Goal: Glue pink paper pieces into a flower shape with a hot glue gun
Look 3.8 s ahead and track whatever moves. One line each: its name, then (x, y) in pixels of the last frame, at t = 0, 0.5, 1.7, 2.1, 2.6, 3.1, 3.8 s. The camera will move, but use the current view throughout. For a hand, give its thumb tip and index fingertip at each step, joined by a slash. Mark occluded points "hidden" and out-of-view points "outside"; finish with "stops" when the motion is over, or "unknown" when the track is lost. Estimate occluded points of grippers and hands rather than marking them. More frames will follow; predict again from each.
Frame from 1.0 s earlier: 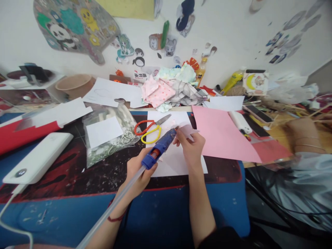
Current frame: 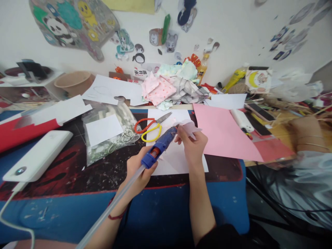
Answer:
blue hot glue gun: (159, 147) (158, 146) (160, 150) (163, 151) (160, 151) (157, 149) (136, 131)
pink dotted paper cutout: (189, 129) (189, 128) (190, 128) (189, 129) (189, 129) (188, 128) (167, 134)
left hand: (154, 159)/(155, 150) (155, 159)/(156, 151) (154, 157)/(154, 149) (156, 160)/(157, 148) (153, 159)/(154, 148) (150, 157)/(151, 147) (160, 142)/(140, 139)
right hand: (178, 127)/(177, 133) (177, 127)/(176, 135) (180, 125)/(178, 131) (179, 126)/(177, 132) (179, 126)/(177, 130) (179, 125)/(177, 129) (164, 136)/(162, 144)

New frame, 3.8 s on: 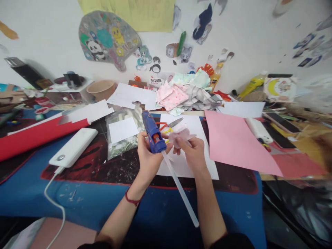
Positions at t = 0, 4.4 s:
pink dotted paper cutout: (179, 137) (174, 146)
left hand: (172, 144)/(155, 140) (167, 148)/(151, 142)
right hand: (176, 138)/(174, 146) (248, 119)/(251, 118)

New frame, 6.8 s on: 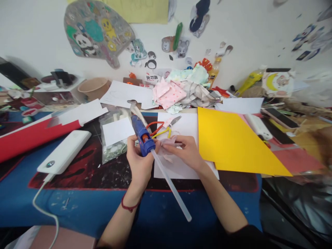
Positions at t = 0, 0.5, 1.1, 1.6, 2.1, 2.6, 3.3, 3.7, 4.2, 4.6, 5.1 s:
blue hot glue gun: (142, 136) (145, 136) (145, 136) (144, 136) (140, 136) (144, 136) (144, 136) (146, 136) (153, 136) (156, 137) (165, 139)
pink dotted paper cutout: (169, 145) (169, 146) (168, 143) (169, 142) (165, 145) (167, 144) (168, 141) (171, 143) (187, 172) stops
left hand: (161, 145)/(145, 142) (163, 148)/(145, 142) (164, 148)/(145, 142) (161, 146)/(144, 141) (159, 144)/(142, 142) (161, 146)/(143, 142) (160, 146)/(144, 141) (161, 147)/(145, 141) (166, 148)/(151, 141) (170, 149)/(155, 142) (177, 155)/(162, 145)
right hand: (163, 147)/(164, 148) (164, 147)/(164, 148) (164, 147)/(165, 148) (166, 145)/(165, 146) (165, 147)/(162, 147) (164, 152)/(164, 149) (169, 142)/(171, 146) (172, 150)/(172, 142) (204, 157)/(205, 148) (206, 166)/(208, 152) (212, 153)/(213, 148)

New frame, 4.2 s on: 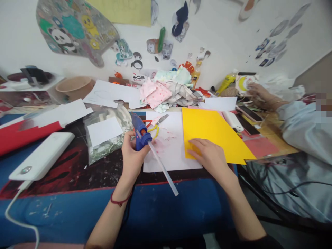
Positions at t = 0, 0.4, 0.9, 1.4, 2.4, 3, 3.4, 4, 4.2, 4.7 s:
blue hot glue gun: (141, 133) (143, 134) (151, 135) (160, 139) (166, 141) stops
yellow paper sheet: (212, 136) (211, 135) (208, 132) (199, 133) stops
left hand: (153, 143)/(139, 138) (157, 144)/(142, 139) (163, 149)/(149, 141) (167, 153)/(157, 143) (172, 153)/(162, 145) (173, 156)/(163, 146) (173, 156)/(163, 146) (176, 157)/(163, 145) stops
right hand: (188, 150)/(189, 142) (190, 157)/(192, 145) (194, 144)/(194, 140) (181, 162)/(174, 160) (183, 169)/(177, 162) (184, 165)/(180, 161) (188, 158)/(189, 155) (190, 160)/(187, 153) (190, 164)/(184, 156) (188, 165)/(183, 159)

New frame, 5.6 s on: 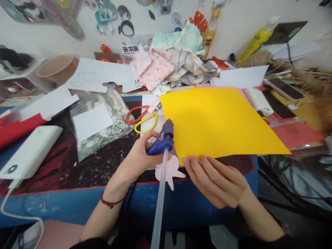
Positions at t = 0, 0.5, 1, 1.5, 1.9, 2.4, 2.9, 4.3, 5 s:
right hand: (193, 171)/(184, 165) (193, 172)/(183, 166) (190, 174)/(183, 167) (191, 175)/(181, 166) (192, 177)/(184, 165) (194, 173)/(186, 164) (188, 174)/(182, 167) (185, 181)/(183, 173) (205, 171)/(204, 171)

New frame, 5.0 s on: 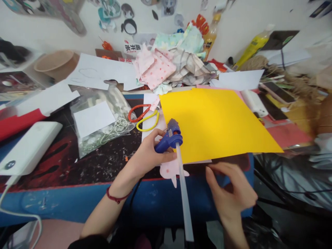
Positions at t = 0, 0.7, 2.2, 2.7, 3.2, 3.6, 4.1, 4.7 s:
blue hot glue gun: (171, 137) (172, 140) (168, 142) (163, 134) (153, 129) (162, 127) (151, 125) (136, 126)
pink dotted paper cutout: (171, 169) (172, 171) (169, 177) (178, 170) (209, 149) (201, 153) (194, 152) (200, 127)
yellow paper sheet: (206, 124) (206, 124) (204, 127) (205, 125) (242, 112) (222, 110) (210, 112) (216, 100)
left hand: (182, 157)/(167, 141) (178, 155)/(167, 143) (179, 164)/(163, 146) (175, 150)/(161, 139) (168, 141)/(155, 134) (186, 145)/(165, 131) (172, 135)/(159, 134) (153, 136)/(148, 133)
right hand: (206, 167)/(206, 167) (175, 166)/(178, 168) (178, 163)/(174, 162) (187, 162)/(189, 157) (224, 141)/(229, 135) (215, 140)/(215, 130) (206, 139)/(207, 129) (220, 125)/(218, 123)

